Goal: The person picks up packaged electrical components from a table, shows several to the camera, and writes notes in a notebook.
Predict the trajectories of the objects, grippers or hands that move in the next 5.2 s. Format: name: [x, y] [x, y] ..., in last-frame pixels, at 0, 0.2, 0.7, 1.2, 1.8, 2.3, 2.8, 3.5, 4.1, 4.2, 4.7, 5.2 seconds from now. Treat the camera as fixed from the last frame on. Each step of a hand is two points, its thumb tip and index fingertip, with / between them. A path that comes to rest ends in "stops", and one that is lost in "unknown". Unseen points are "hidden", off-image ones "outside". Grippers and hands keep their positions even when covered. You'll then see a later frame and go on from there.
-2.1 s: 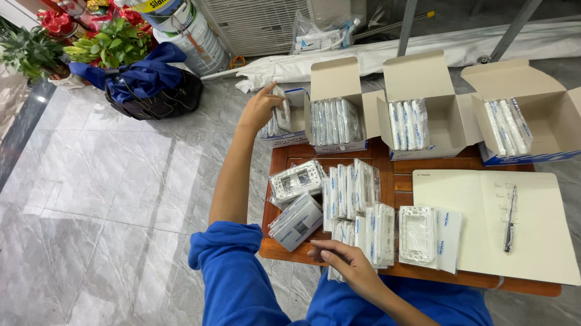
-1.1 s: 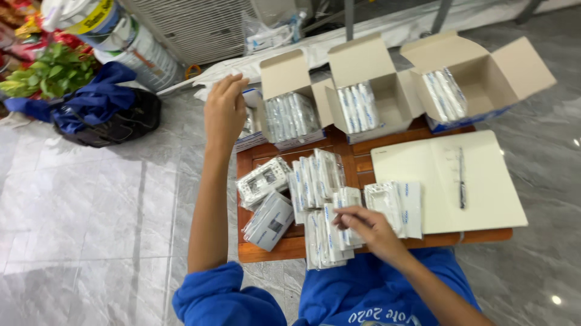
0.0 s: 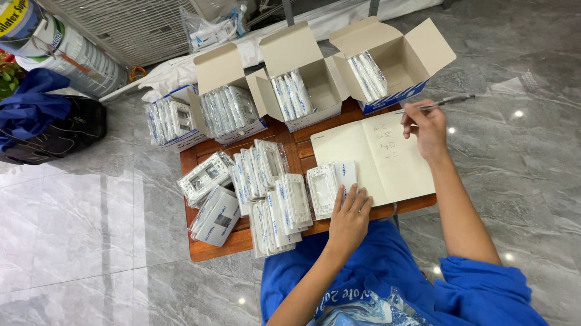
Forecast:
black and clear pen: [439, 103] [429, 110] [413, 121] [408, 121] [416, 118] [380, 163] [371, 173] stops
wrapped gray switch plate with square opening: [218, 218] [218, 218] [218, 218] [218, 218] [218, 218] [218, 218] [213, 224] [217, 186] [291, 175] [293, 175] [285, 169] [290, 187]
left hand: [366, 209]/[371, 199] [365, 207]/[370, 197] [364, 206]/[369, 196] [364, 207]/[368, 196] [364, 207]/[369, 197] [365, 212]/[367, 203] [241, 202]/[236, 197] [200, 204]/[202, 195] [283, 190]/[278, 182] [286, 190]/[280, 182] [271, 178]/[273, 169] [277, 186]/[260, 161]
right hand: [406, 104]/[410, 107] [395, 116]/[401, 117] [392, 120]/[395, 125] [391, 122]/[395, 128] [396, 117]/[402, 121] [402, 138]/[388, 131] [401, 152]/[395, 137] [348, 158]/[346, 146] [311, 172]/[302, 170] [313, 173]/[304, 172] [309, 168]/[305, 170] [327, 179]/[314, 156]

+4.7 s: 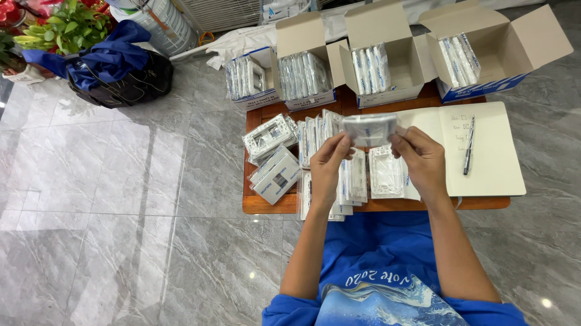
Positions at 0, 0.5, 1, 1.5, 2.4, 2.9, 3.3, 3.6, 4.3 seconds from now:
wrapped gray switch plate with square opening: [369, 130] [372, 148] [365, 153] [366, 155] [368, 151] [372, 152] [370, 154] [368, 153] [371, 150]
left hand: [347, 140]/[350, 132] [354, 148]/[340, 122] [346, 149]/[343, 140] [347, 149]/[343, 142] [370, 154]/[370, 147] [360, 150]/[357, 144] [357, 153]/[354, 148] [355, 152]/[346, 144] [358, 160]/[363, 142]
right hand: [392, 136]/[386, 137] [410, 149]/[399, 124] [383, 153]/[385, 134] [384, 153]/[390, 129] [377, 157]/[379, 142] [386, 151]/[387, 143] [385, 153]/[385, 146] [385, 154]/[383, 147] [374, 156]/[386, 131]

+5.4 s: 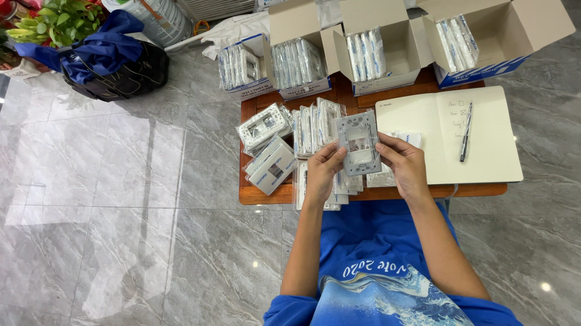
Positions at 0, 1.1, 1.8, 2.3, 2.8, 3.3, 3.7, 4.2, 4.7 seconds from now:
black and clear pen: [466, 133] [466, 133] [466, 133] [466, 133] [466, 133] [539, 113] [523, 100] [511, 115] [506, 118]
wrapped gray switch plate with square opening: [359, 144] [312, 35] [320, 44] [315, 42] [318, 57] stops
left hand: [345, 147]/[346, 139] [314, 50]/[310, 48] [317, 57]/[316, 55] [317, 60]/[316, 57] [409, 119]/[401, 105] [436, 189]/[440, 177] [433, 187]/[440, 175] stops
right hand: [375, 145]/[377, 132] [354, 157]/[349, 143] [365, 154]/[358, 144] [361, 155]/[356, 147] [478, 118]/[486, 108] [529, 104]/[522, 87] [483, 99]/[491, 100] [482, 106]/[486, 112] [482, 109]/[487, 116]

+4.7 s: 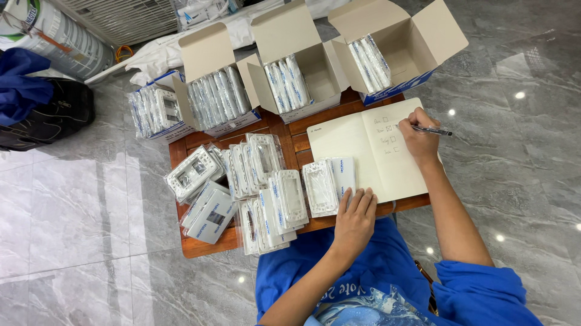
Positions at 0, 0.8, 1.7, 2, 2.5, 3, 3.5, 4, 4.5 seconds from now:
black and clear pen: [425, 129] [425, 131] [391, 152] [383, 159] stops
wrapped white blank cover plate: hidden [269, 218] [275, 208] [271, 213] [275, 177] [294, 169] [287, 165] [297, 164] [298, 167]
left hand: [370, 207]/[375, 196] [369, 208]/[372, 197] [278, 221]/[268, 213] [262, 224]/[256, 214] [268, 200]/[258, 183] [282, 182]/[278, 171] [252, 174]/[259, 159] [278, 178]/[273, 164] [282, 178]/[277, 167]
right hand: [405, 120]/[410, 127] [404, 112]/[412, 118] [402, 148]/[397, 132] [389, 159]/[388, 144] [296, 184]/[290, 170] [309, 175]/[306, 167] [310, 162]/[305, 142] [316, 164]/[316, 145] [314, 166]/[313, 152]

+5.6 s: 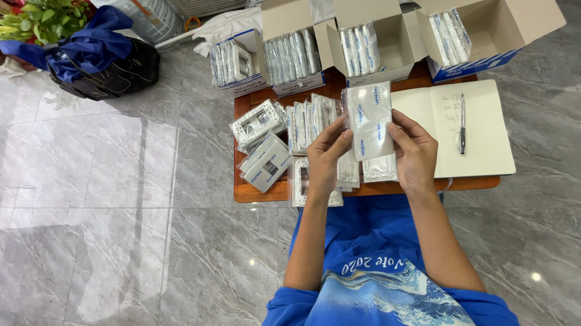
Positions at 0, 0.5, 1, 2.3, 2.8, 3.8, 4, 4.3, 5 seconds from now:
wrapped white blank cover plate: [369, 121] [361, 128] [363, 123] [359, 122] [375, 115] [462, 25] [459, 32] stops
left hand: [351, 131]/[345, 115] [347, 131]/[341, 122] [344, 128]/[333, 115] [343, 137]/[341, 126] [364, 135]/[361, 118] [422, 167]/[429, 158] [423, 167]/[429, 159] [422, 167]/[428, 159] [424, 174]/[429, 165]
right hand: [389, 126]/[391, 111] [382, 129]/[382, 121] [385, 127]/[383, 117] [379, 130]/[381, 116] [381, 127]/[388, 111] [460, 23]/[464, 23] [463, 29]/[456, 37] [460, 29]/[455, 50] [449, 118]/[461, 101]

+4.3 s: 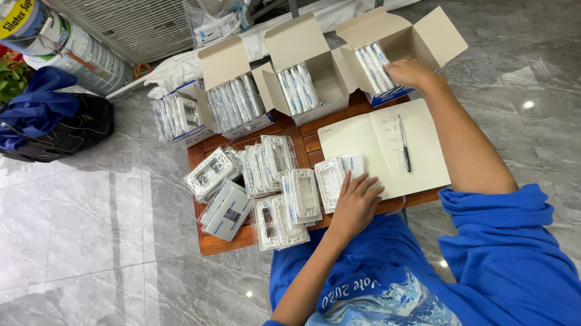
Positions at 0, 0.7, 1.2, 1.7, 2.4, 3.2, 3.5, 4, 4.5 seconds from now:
black and clear pen: [404, 144] [400, 146] [448, 133] [436, 155] [436, 156] [405, 151] [402, 153] [395, 157] [395, 157]
left hand: [378, 196]/[382, 187] [382, 202]/[385, 193] [376, 206]/[382, 196] [375, 207]/[382, 198] [375, 208]/[381, 198] [379, 225]/[383, 216] [319, 209]/[315, 200] [310, 205]/[295, 197] [306, 200]/[297, 188]
right hand: [385, 62]/[387, 79] [393, 145]/[401, 126] [422, 129]/[424, 130] [412, 146]/[418, 151] [413, 150]/[419, 155] [410, 140]/[401, 133] [421, 147]/[401, 132] [315, 198]/[308, 184] [320, 195]/[319, 180]

